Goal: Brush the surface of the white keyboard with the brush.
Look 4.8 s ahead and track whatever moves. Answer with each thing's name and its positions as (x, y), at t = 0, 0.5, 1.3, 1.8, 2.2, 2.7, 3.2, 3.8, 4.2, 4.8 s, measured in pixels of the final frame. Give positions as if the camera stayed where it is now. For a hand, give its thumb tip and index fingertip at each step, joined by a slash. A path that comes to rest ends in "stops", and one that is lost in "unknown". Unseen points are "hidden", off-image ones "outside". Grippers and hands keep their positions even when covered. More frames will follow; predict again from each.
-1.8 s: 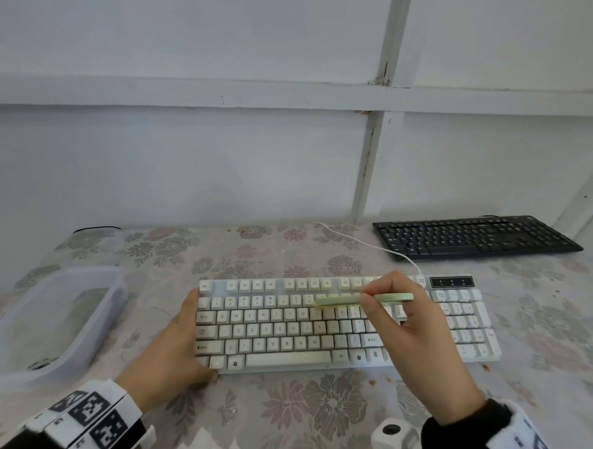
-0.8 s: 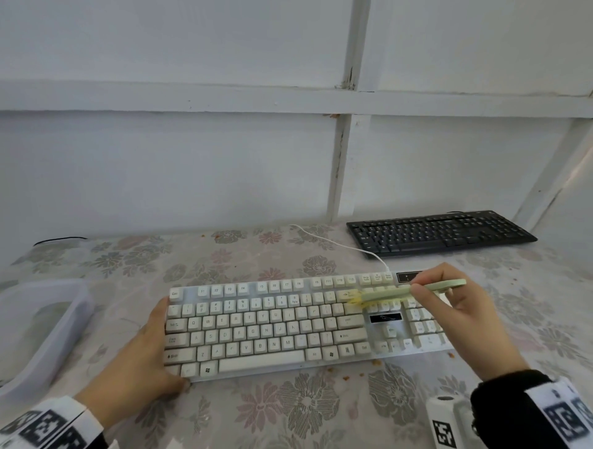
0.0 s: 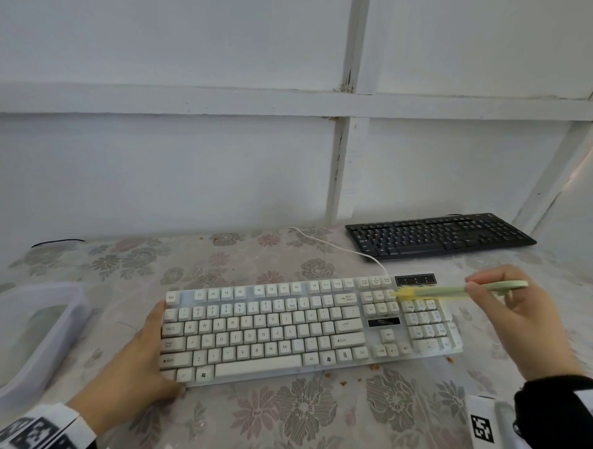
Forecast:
green hand brush with yellow bristles: (452, 291) (434, 278) (198, 334) (250, 323) (287, 324) (334, 315) (363, 316) (410, 311) (434, 306) (476, 303)
left hand: (186, 387)/(191, 301) (185, 390)/(188, 300) (187, 383)/(183, 295) (186, 384)/(181, 293) (189, 382)/(185, 297) (187, 382)/(184, 296) (185, 385)/(184, 299) stops
right hand: (466, 282)/(469, 282) (429, 270)/(430, 278) (205, 336)/(203, 338) (251, 317)/(251, 324) (291, 329)/(293, 317) (339, 316)/(342, 317) (366, 317)/(369, 313) (424, 309)/(426, 310) (447, 303)/(452, 305) (487, 297)/(488, 292)

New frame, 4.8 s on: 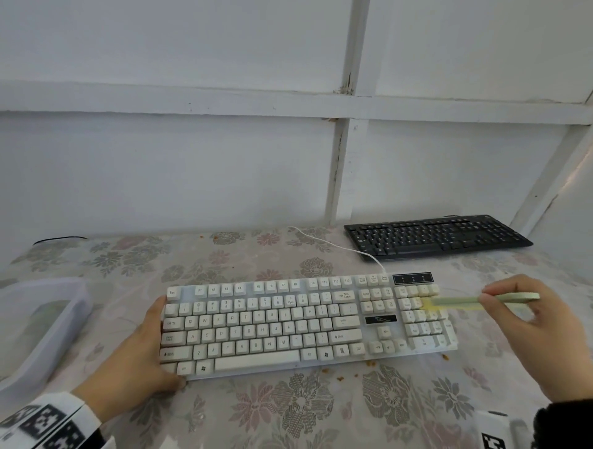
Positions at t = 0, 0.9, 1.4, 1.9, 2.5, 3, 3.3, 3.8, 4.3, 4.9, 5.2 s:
green hand brush with yellow bristles: (471, 301) (164, 352) (207, 345) (294, 335) (340, 323) (385, 323) (411, 320) (443, 319) (457, 320) (486, 308) (267, 352)
left hand: (186, 381)/(187, 296) (200, 354)/(187, 291) (196, 371)/(185, 289) (191, 375)/(187, 292) (192, 374)/(191, 297) (184, 377)/(192, 301) (187, 379)/(190, 300) (187, 382)/(193, 301) (185, 383)/(190, 297) (187, 378)/(192, 303) (194, 379)/(195, 298)
right hand: (481, 295)/(482, 290) (166, 355)/(166, 352) (217, 348)/(218, 338) (300, 337)/(299, 344) (346, 322)/(349, 315) (394, 321)/(399, 310) (420, 317)/(425, 315) (454, 318)/(458, 313) (467, 318)/(473, 312) (487, 302)/(492, 299) (266, 353)/(265, 341)

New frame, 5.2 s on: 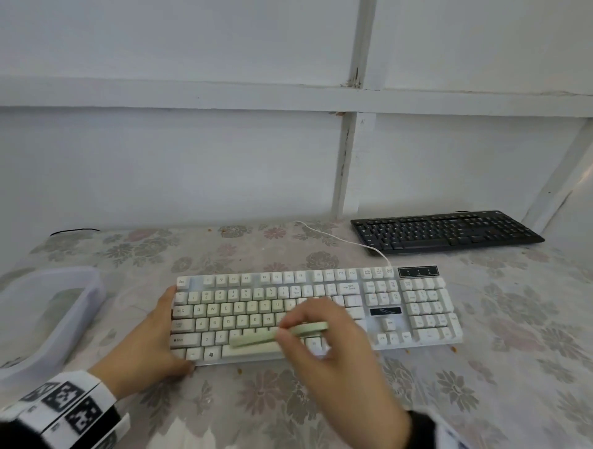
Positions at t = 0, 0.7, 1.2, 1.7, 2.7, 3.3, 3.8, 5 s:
green hand brush with yellow bristles: (271, 336) (224, 338) (269, 334) (312, 335) (380, 326) (436, 325) (488, 311) (188, 378)
right hand: (270, 337)/(269, 326) (228, 325)/(229, 319) (273, 321)/(270, 322) (320, 333)/(315, 338) (389, 323)/(389, 312) (440, 323)/(441, 317) (490, 307)/(492, 299) (192, 391)/(187, 372)

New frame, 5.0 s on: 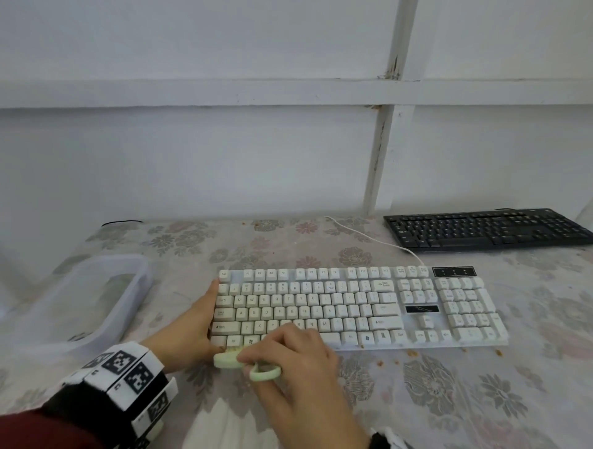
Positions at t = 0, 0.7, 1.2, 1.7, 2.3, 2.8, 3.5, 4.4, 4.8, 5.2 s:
green hand brush with yellow bristles: (237, 360) (251, 355) (353, 340) (342, 351) (352, 345) (436, 342) (473, 336) (541, 338) (575, 340) (592, 339)
left hand: (250, 349)/(245, 273) (234, 355)/(240, 271) (229, 352)/(238, 270) (229, 354)/(237, 268) (229, 354)/(236, 269) (230, 354)/(238, 268) (229, 351)/(247, 282) (226, 355)/(248, 281) (222, 358)/(243, 284) (222, 359)/(236, 293)
right hand: (241, 372)/(236, 354) (256, 372)/(251, 356) (353, 354)/(348, 353) (349, 368)/(338, 359) (362, 357)/(352, 347) (437, 351)/(436, 351) (489, 341)/(488, 341) (556, 338)/(552, 329) (582, 334)/(576, 318) outside/(589, 312)

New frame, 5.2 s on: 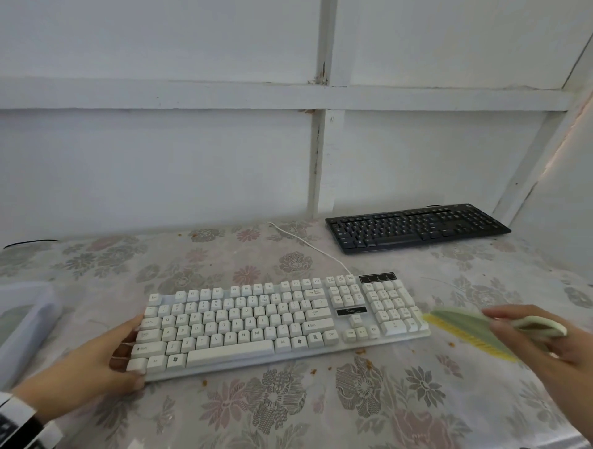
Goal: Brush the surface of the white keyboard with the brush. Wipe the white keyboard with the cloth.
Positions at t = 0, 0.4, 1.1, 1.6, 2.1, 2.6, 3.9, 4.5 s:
green hand brush with yellow bristles: (482, 330) (467, 330) (469, 337) (440, 329) (223, 294) outside outside outside
rolled grey cloth: (9, 323) (9, 323) (9, 323) (9, 323) (9, 323) (9, 323) (33, 346) (35, 282)
left hand: (137, 394)/(160, 315) (149, 387)/(163, 330) (164, 387)/(154, 320) (159, 367)/(149, 306) outside outside outside outside
right hand: (524, 328)/(483, 303) (538, 342)/(474, 299) (519, 337)/(494, 318) (529, 347)/(460, 293) (223, 237)/(227, 230) outside (2, 314)/(15, 300) (33, 243)/(38, 227)

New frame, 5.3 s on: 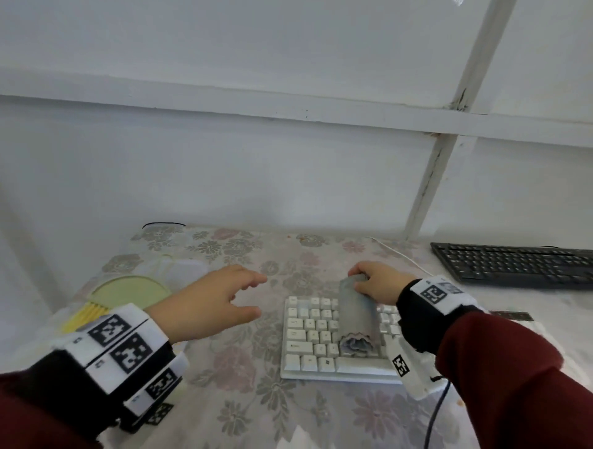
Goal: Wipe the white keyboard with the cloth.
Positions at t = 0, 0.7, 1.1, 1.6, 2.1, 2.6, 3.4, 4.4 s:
rolled grey cloth: (358, 316) (374, 331) (322, 304) (343, 307) (434, 310) (477, 312) (335, 305) (521, 321)
left hand: (268, 303)/(278, 271) (318, 378)/(301, 300) (311, 375)/(303, 293) (309, 379)/(301, 298) (310, 378)/(302, 299) (312, 381)/(301, 298) (315, 375)/(301, 292) (317, 379)/(306, 294)
right hand: (359, 284)/(351, 274) (347, 309)/(359, 312) (297, 291)/(310, 301) (329, 298)/(328, 292) (412, 297)/(423, 311) (461, 300)/(454, 304) (310, 294)/(331, 304) (510, 308)/(483, 308)

